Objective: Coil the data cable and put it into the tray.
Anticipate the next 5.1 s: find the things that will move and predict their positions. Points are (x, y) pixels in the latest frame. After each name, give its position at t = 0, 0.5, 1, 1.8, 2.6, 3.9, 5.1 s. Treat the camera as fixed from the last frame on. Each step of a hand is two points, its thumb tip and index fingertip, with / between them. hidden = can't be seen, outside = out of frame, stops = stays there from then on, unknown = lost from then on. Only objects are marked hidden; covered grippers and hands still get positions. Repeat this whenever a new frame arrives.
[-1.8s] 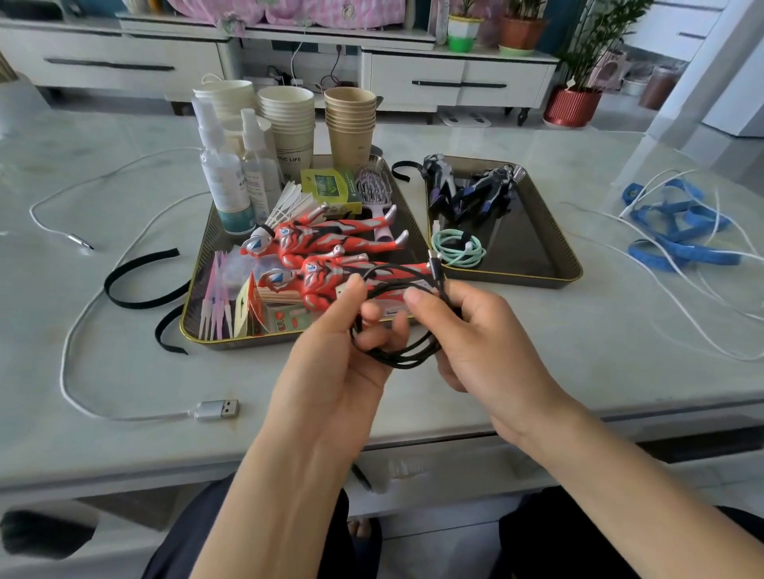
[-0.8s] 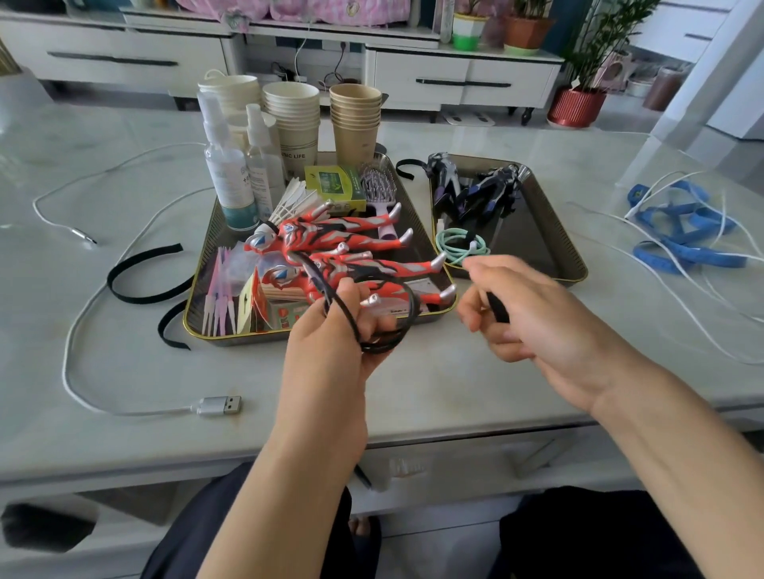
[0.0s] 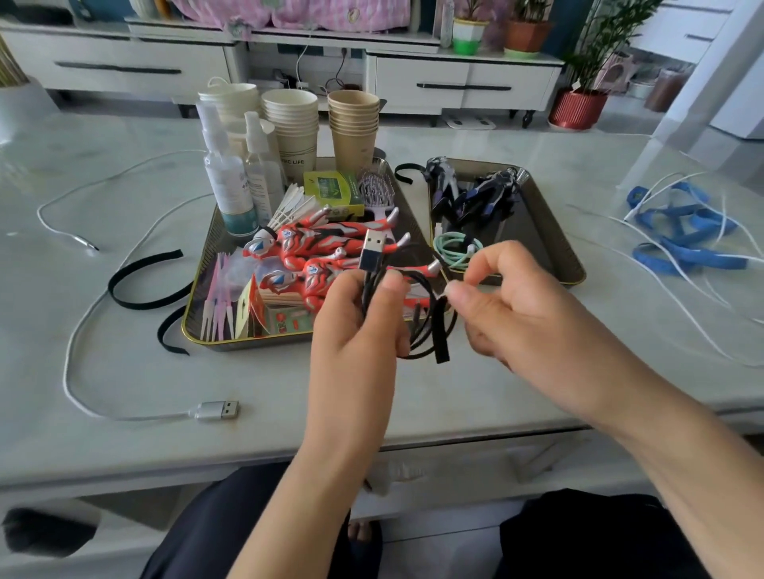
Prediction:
black USB cable: (413, 310) (446, 316) (440, 409) (424, 343) (414, 339) (445, 342) (426, 379)
black velcro strap: (439, 327) (471, 362) (493, 409) (517, 300) (492, 319) (458, 302) (450, 342)
left hand: (402, 268)/(405, 308) (417, 272)/(397, 333) (442, 303)/(457, 420) (410, 287)/(430, 335) (389, 295)/(398, 328) (453, 293)/(469, 301) (416, 299)/(430, 352)
right hand: (450, 281)/(459, 285) (421, 295)/(440, 335) (425, 355)/(416, 365) (481, 300)/(502, 309) (451, 321)/(438, 336) (450, 291)/(453, 282) (435, 325)/(438, 316)

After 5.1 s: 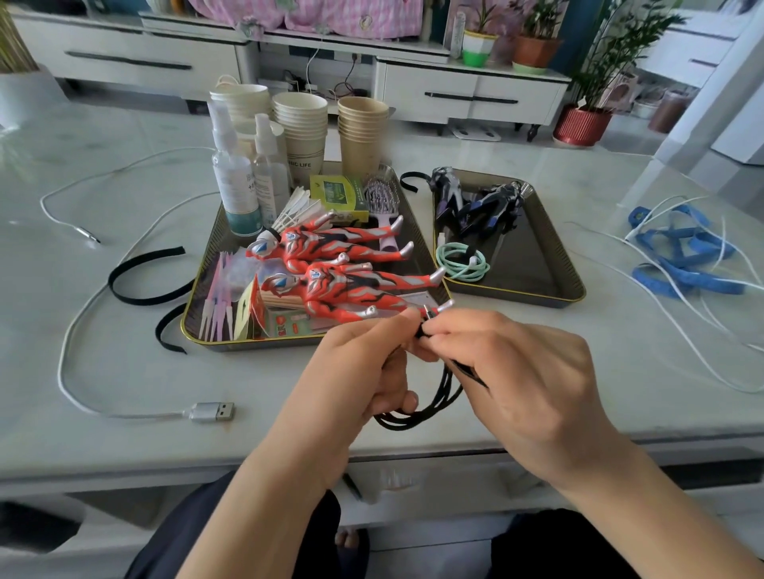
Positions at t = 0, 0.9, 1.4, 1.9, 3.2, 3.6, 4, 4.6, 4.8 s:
black USB cable: (425, 392) (453, 403) (448, 395) (441, 383) (456, 395) (451, 395) (449, 416) (434, 397) (436, 388)
black velcro strap: (451, 356) (480, 301) (511, 324) (475, 290) (453, 355) (439, 388) (452, 394) (433, 342) (453, 323)
left hand: (419, 310)/(430, 364) (453, 341)/(467, 390) (455, 327)/(468, 377) (433, 313)/(449, 364) (455, 327)/(463, 381) (452, 327)/(456, 372) (457, 333)/(474, 389) (423, 314)/(445, 360) (425, 313)/(456, 350)
right hand: (437, 337)/(440, 329) (453, 326)/(476, 267) (503, 327)/(544, 268) (452, 325)/(445, 322) (447, 344)/(431, 349) (447, 351)/(440, 341) (448, 357)/(456, 343) (428, 355)/(420, 342) (439, 331)/(423, 329)

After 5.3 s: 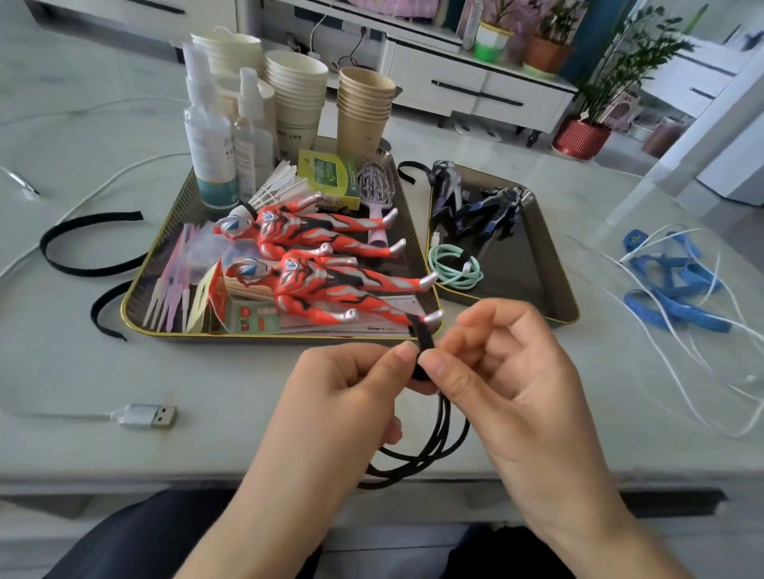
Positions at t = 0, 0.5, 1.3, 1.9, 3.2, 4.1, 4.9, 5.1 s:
black USB cable: (421, 439) (411, 438) (398, 440) (410, 432) (486, 232) hidden (467, 238) (467, 238)
black velcro strap: (421, 346) (418, 368) (410, 380) (426, 363) (517, 231) hidden hidden hidden
white USB cable with silver plugs: (72, 211) (72, 211) (72, 211) (72, 211) (72, 211) (72, 211) (72, 211) (43, 184)
left hand: (414, 337)/(443, 390) (405, 338)/(432, 377) (408, 334)/(380, 389) (413, 322)/(392, 370) (429, 238)/(451, 228) (322, 205)/(349, 186) (38, 174)/(22, 145) (10, 171)/outside
right hand: (417, 363)/(447, 328) (407, 380)/(387, 359) (404, 411)/(411, 366) (395, 386)/(412, 358) (515, 240)/(509, 243) (470, 181)/(463, 188) (181, 229)/(148, 228) (170, 230)/(136, 229)

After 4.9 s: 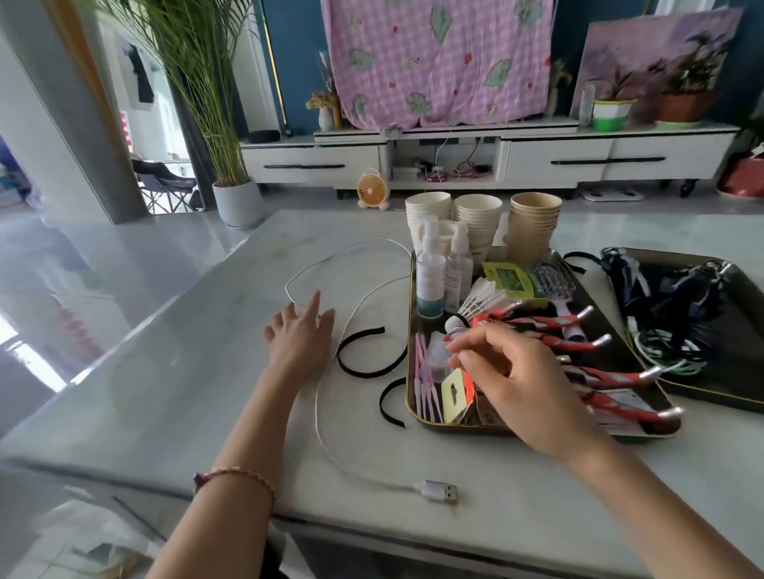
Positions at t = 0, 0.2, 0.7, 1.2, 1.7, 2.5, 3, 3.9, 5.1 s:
white USB cable with silver plugs: (349, 320) (349, 322) (360, 311) (402, 308) (400, 341) (322, 437) (311, 475) (384, 410) (389, 398)
left hand: (328, 310)/(315, 292) (309, 309)/(297, 314) (258, 314)/(260, 291) (494, 351)/(521, 377) (414, 229)/(421, 234) (311, 357)/(331, 354) (304, 388)/(338, 391) (307, 410)/(308, 446) (278, 333)/(291, 325)
right hand: (458, 349)/(442, 351) (449, 349)/(433, 352) (454, 356)/(439, 357) (460, 340)/(485, 242) (434, 329)/(427, 338) (325, 434)/(325, 439) (310, 457)/(313, 461) (351, 408)/(338, 398) (369, 377)/(362, 387)

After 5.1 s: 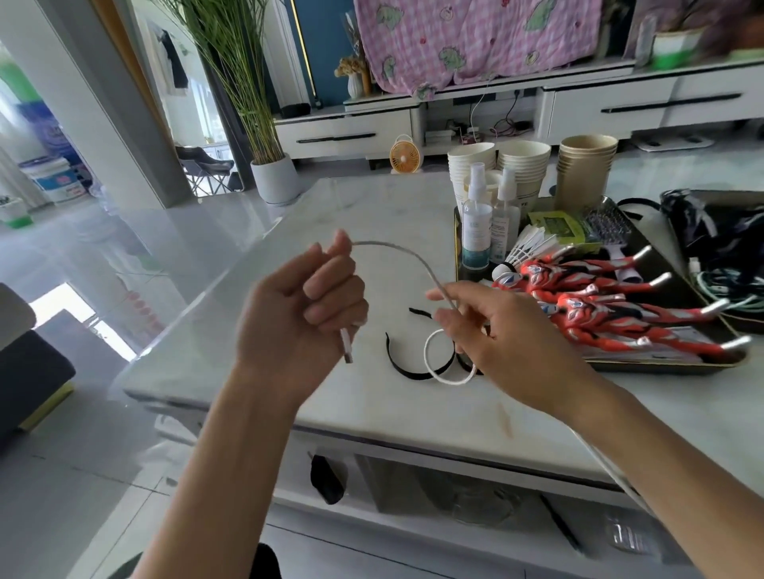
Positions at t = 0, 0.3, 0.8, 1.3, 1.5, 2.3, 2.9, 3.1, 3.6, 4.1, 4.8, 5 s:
white USB cable with silver plugs: (448, 322) (486, 346) (457, 376) (504, 375) (515, 363) (486, 344) (521, 407) (522, 393) (506, 351) (541, 373) (541, 386) (542, 380)
left hand: (349, 258)/(361, 250) (389, 260)/(408, 241) (453, 300)/(474, 326) (505, 355)/(519, 400) (541, 334)/(505, 394) (453, 270)/(506, 251) (549, 384)/(602, 427) (543, 333)/(559, 393) (490, 304)/(524, 315) (539, 338)/(576, 361) (535, 327)/(553, 366) (529, 304)/(549, 367)
right hand: (429, 302)/(423, 311) (468, 286)/(452, 305) (443, 374)/(447, 376) (504, 372)/(521, 368) (545, 348)/(540, 342) (541, 334)/(552, 372) (514, 395)/(516, 402) (546, 351)/(538, 358) (525, 338)/(529, 382) (536, 331)/(517, 340) (535, 333)/(538, 353) (531, 328)/(529, 348)

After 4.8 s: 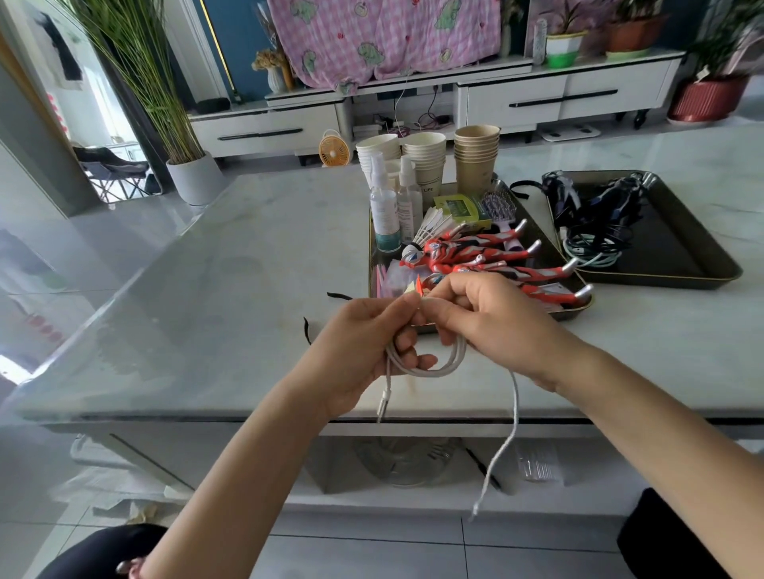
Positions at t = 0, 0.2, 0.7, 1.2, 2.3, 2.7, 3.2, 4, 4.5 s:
white USB cable with silver plugs: (425, 344) (421, 337) (394, 322) (362, 313) (396, 369) (408, 350) (362, 319) (395, 332) (413, 352)
left hand: (417, 294)/(434, 325) (404, 273)/(422, 324) (393, 257)/(407, 280) (350, 262)/(374, 268) (422, 332)/(459, 369) (429, 282)/(381, 324) (356, 265)/(326, 291) (398, 285)/(361, 321) (424, 299)/(390, 333)
right hand: (415, 299)/(421, 316) (410, 294)/(412, 312) (410, 290)/(402, 318) (398, 324)/(394, 353) (410, 344)/(414, 348) (433, 291)/(422, 309) (387, 371)/(369, 356) (397, 359)/(398, 331) (418, 367)/(399, 329)

